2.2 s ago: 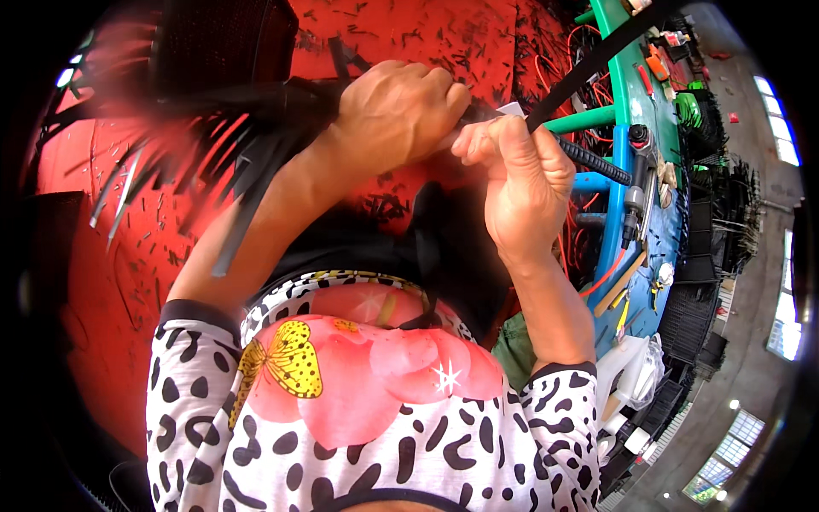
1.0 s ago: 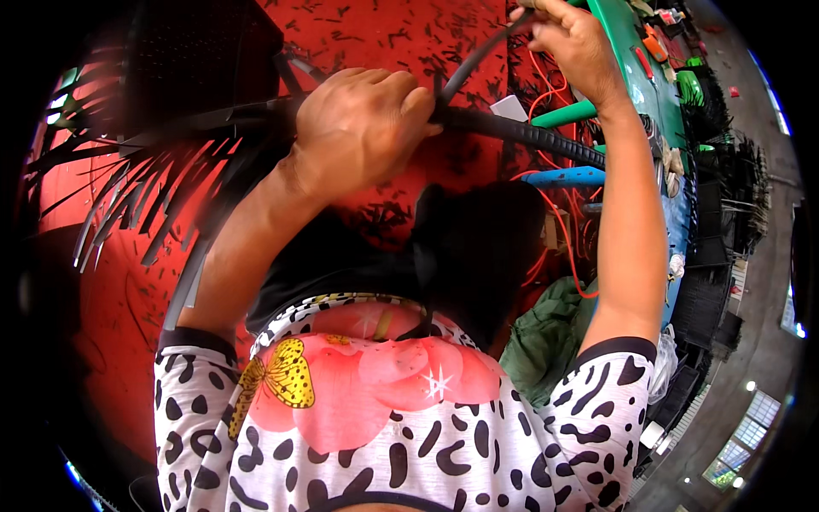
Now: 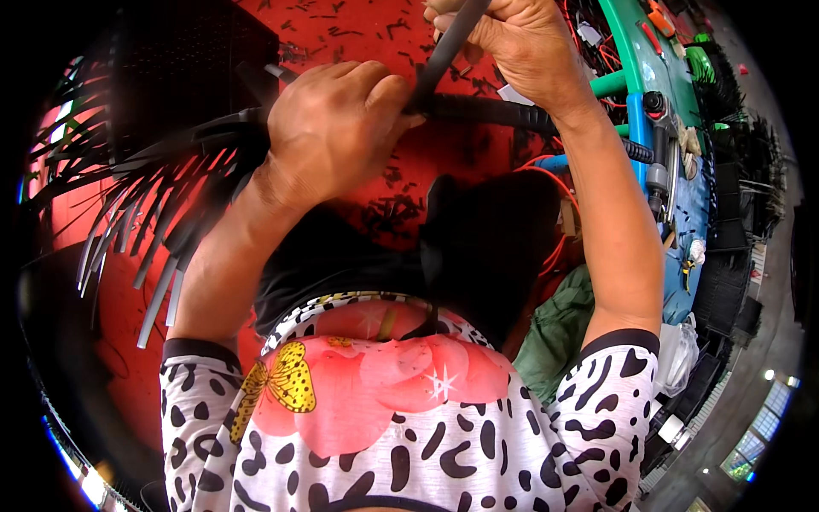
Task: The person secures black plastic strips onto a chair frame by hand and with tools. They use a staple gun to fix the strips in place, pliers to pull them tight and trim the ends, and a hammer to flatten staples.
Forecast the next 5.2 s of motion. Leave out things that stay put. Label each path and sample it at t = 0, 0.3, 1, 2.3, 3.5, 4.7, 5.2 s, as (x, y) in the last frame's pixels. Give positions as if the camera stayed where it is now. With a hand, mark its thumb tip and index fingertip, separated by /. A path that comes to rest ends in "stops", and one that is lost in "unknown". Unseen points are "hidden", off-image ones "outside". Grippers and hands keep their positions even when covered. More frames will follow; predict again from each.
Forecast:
black woven chair frame: (294, 113) (295, 108) (297, 105) (290, 81) (325, 62) (332, 71) (333, 77)
black plastic strip: (450, 45) (439, 47) (426, 53) (419, 27) (433, 95) (444, 52) (451, 59)
left hand: (403, 122)/(395, 86) (403, 119)/(397, 86) (405, 116)/(387, 91) (401, 73)/(379, 56) (390, 18)/(363, 0) (409, 3)/outside (412, 14)/(403, 4)
right hand: (438, 14)/(419, 12) (426, 9)/(407, 6) (421, 9)/(405, 8) (424, 70)/(409, 102) (473, 57)/(446, 72) (433, 78)/(431, 102) (452, 87)/(441, 111)

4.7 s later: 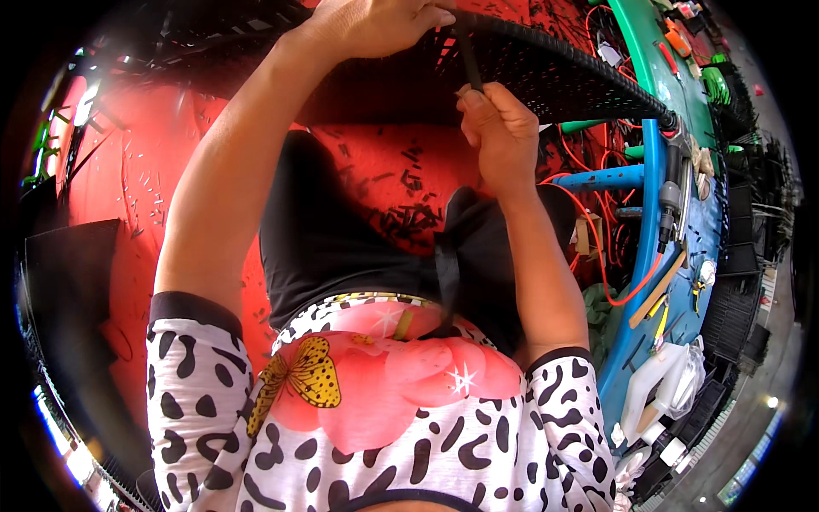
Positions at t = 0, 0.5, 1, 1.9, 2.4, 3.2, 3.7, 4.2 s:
black woven chair frame: (365, 77) (366, 83) (359, 81) (364, 72) (362, 77) (369, 83) (374, 84) (310, 116)
black plastic strip: (471, 67) (477, 73) (480, 61) (477, 61) (517, 56) (542, 49) (505, 62) (457, 138)
left hand: (440, 17)/(434, 9) (443, 28)/(434, 18) (430, 37)/(436, 22) (442, 7)/(425, 6) (448, 15)/(426, 15) (455, 16)/(427, 17) (448, 24)/(426, 23) (435, 122)/(427, 103)
right hand: (460, 90)/(457, 113) (478, 100)/(466, 122) (529, 20)/(495, 44) (476, 102)/(485, 110) (537, 82)/(529, 68) (504, 77)/(499, 64) (456, 66)/(468, 46) (444, 87)/(435, 81)

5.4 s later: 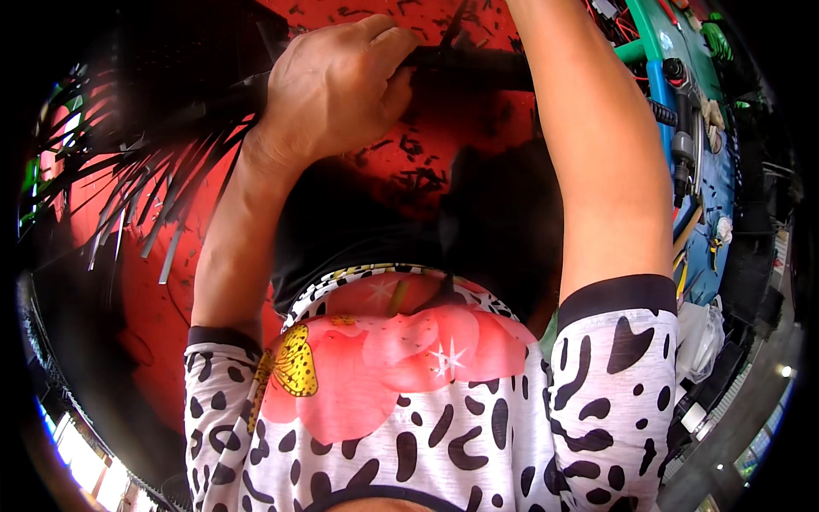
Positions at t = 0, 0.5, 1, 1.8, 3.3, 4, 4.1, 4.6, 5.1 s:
black woven chair frame: (294, 83) (286, 67) (280, 42) (293, 48) (290, 56) (318, 36) (319, 37) (316, 39) (311, 37)
black plastic strip: (454, 26) (448, 18) outside outside outside stops
left hand: (394, 72)/(410, 40) (394, 62)/(405, 29) (397, 24)/outside (429, 95)/(403, 22) (430, 76)/(428, 42) (416, 20)/(392, 2) (418, 21)/(387, 8) (416, 21)/(408, 7) (384, 23)/(395, 4)

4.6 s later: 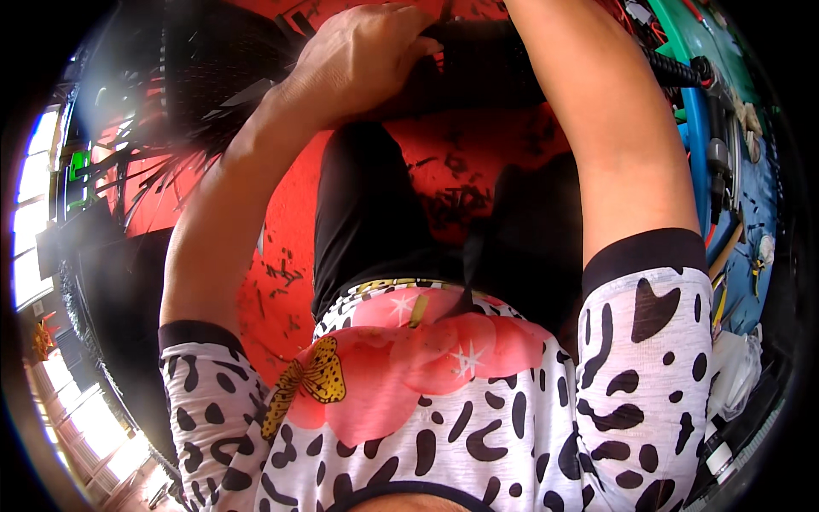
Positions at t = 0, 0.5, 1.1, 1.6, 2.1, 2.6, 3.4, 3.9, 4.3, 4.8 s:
black woven chair frame: (333, 74) (327, 73) (326, 68) (339, 83) (343, 73) (381, 64) (372, 74) (363, 71) (359, 77) (361, 83)
black plastic strip: (447, 10) (446, 11) (453, 10) (456, 12) (446, 7) (465, 16) (456, 36) (463, 2) (458, 5) outside
left hand: (423, 49)/(415, 35) (393, 54)/(402, 33) (413, 57)/(418, 25) (439, 22)/(427, 32) outside/(437, 2) outside outside outside outside outside
right hand: outside outside outside outside outside (442, 64)/(451, 25) (447, 61)/(451, 47) (447, 26)/outside (440, 20)/outside (419, 36)/(455, 0)

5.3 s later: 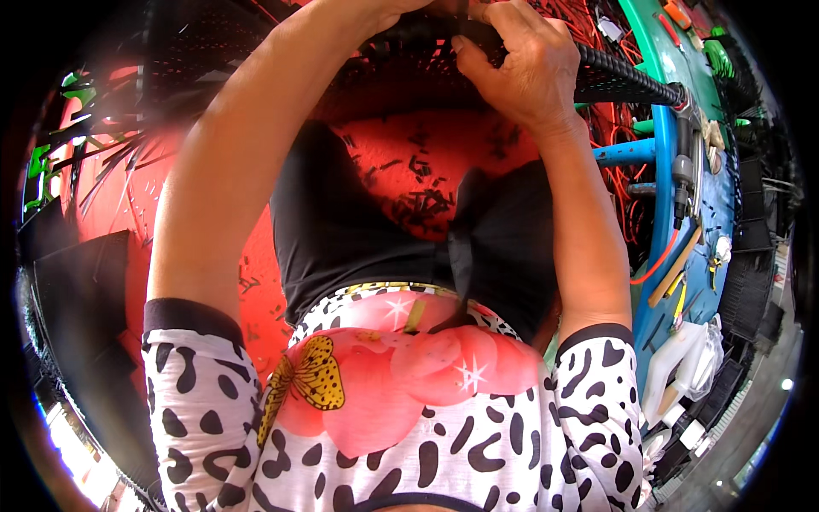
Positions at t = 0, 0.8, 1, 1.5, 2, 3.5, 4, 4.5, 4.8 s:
black woven chair frame: (371, 74) (368, 72) (356, 93) (322, 105) (320, 97) (329, 124) (318, 124) (324, 82) (322, 62)
black plastic strip: (462, 13) (465, 24) (467, 34) (483, 35) (449, 45) (480, 56) (447, 64) (450, 32) (442, 22)
left hand: outside outside/(454, 13) (466, 14)/(455, 29) (510, 201)/(536, 184) (446, 100)/(425, 72) (463, 118)/(452, 91) (429, 116)/(460, 86) (410, 64)/(435, 42) (423, 69)/(451, 38)
right hand: (450, 38)/(483, 14) (495, 47)/outside (507, 23)/(515, 9) (448, 53)/(454, 43) (482, 83)/(487, 84) outside/(478, 8) (414, 11)/(426, 12) (447, 17)/(429, 15) (443, 18)/(413, 23)

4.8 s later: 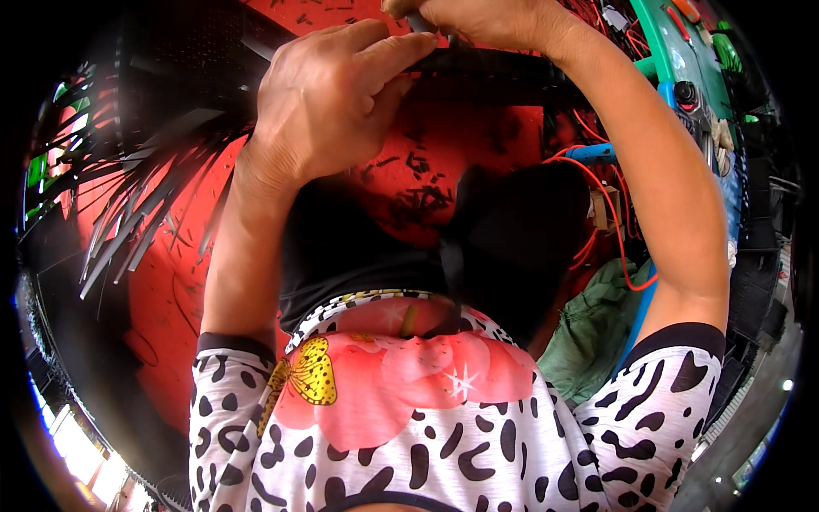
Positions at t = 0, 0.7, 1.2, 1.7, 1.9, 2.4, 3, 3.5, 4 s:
black woven chair frame: (294, 83) (291, 87) (291, 79) (279, 87) (275, 92) (271, 105) (289, 119) (296, 111) (431, 95)
black plastic strip: (420, 24) (421, 22) (423, 22) (438, 30) (412, 52) (431, 64) (437, 62) (419, 58) hidden
left hand: (400, 79)/(427, 44) (396, 80)/(437, 29) (395, 83)/(435, 28) (387, 70)/(430, 28) (387, 63)/(407, 34) (396, 93)/(399, 49) (426, 112)/(418, 77) (416, 103)/(421, 67) (411, 99)/(418, 75)
right hand: (423, 17)/(391, 25) (420, 29)/(395, 21) (418, 31)/(405, 23) (444, 9)/(424, 0) (408, 69)/(403, 47) (439, 99)/(453, 101) (433, 47)/(430, 48) (408, 59)/(408, 65) (609, 116)/(618, 118)

